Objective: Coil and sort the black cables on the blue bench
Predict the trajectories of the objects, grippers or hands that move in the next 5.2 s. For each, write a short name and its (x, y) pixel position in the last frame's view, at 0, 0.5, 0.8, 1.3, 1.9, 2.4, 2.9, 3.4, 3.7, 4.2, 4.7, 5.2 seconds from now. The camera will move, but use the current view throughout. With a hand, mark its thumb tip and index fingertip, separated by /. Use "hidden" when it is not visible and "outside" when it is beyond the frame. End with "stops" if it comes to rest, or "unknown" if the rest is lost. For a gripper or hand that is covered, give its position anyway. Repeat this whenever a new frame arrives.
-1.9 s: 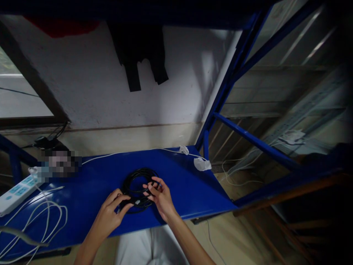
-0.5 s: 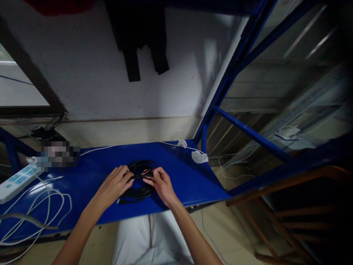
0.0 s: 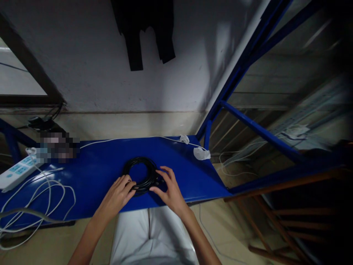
left hand: (133, 189)/(136, 185) (131, 188)/(135, 177) (130, 179)/(133, 169) (130, 173)/(135, 166) (136, 176)/(138, 177) (135, 178)/(139, 176) (137, 178)/(138, 181) (137, 173)/(140, 175) (137, 174)/(139, 174) (139, 181)/(140, 182) (138, 183)/(135, 183) (129, 177)/(128, 173)
right hand: (151, 189)/(154, 172) (146, 187)/(136, 183) (146, 187)/(136, 182) (144, 185)/(137, 180) (142, 185)/(139, 182) (141, 185)/(137, 181) (142, 184)/(139, 181) (141, 174)/(140, 172) (142, 174)/(141, 174) (142, 176)/(142, 176) (142, 177)/(138, 178) (143, 178)/(138, 176)

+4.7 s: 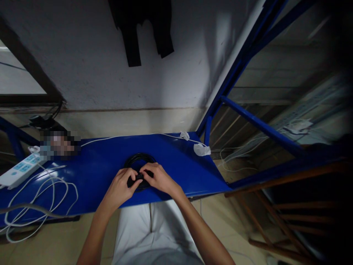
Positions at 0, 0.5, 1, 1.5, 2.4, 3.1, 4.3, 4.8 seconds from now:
left hand: (139, 178)/(136, 179) (130, 173)/(130, 170) (131, 184)/(134, 181) (128, 177)/(131, 173) (137, 172)/(145, 164) (142, 174)/(147, 169) (94, 152)/(91, 151) (144, 177)/(145, 171)
right hand: (143, 173)/(139, 174) (144, 174)/(139, 172) (141, 177)/(139, 172) (141, 179)/(138, 173) (150, 177)/(145, 168) (149, 174)/(146, 172) (147, 174)/(145, 172) (147, 171)/(146, 168)

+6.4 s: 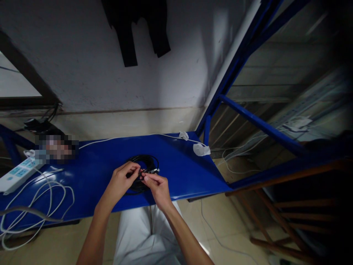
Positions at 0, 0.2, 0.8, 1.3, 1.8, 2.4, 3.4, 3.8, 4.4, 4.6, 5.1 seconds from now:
left hand: (139, 169)/(140, 169) (138, 170)/(143, 169) (139, 173)/(142, 175) (144, 180)/(145, 173) (140, 176)/(142, 172) (140, 177)/(143, 172) (140, 178)/(146, 172) stops

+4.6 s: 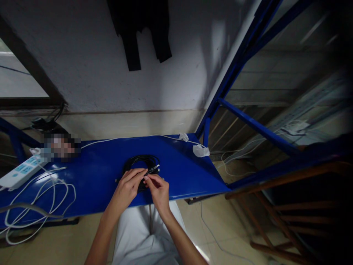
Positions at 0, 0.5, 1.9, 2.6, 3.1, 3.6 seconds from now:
left hand: (140, 178)/(148, 170) (139, 177)/(148, 169) (141, 183)/(147, 176) (139, 187)/(144, 179) (96, 159)/(91, 156) (93, 158)/(85, 155)
right hand: (146, 177)/(144, 175) (143, 178)/(144, 176) (147, 181)/(150, 180) (155, 182)/(155, 180) (160, 179)/(162, 171) (160, 179)/(161, 172)

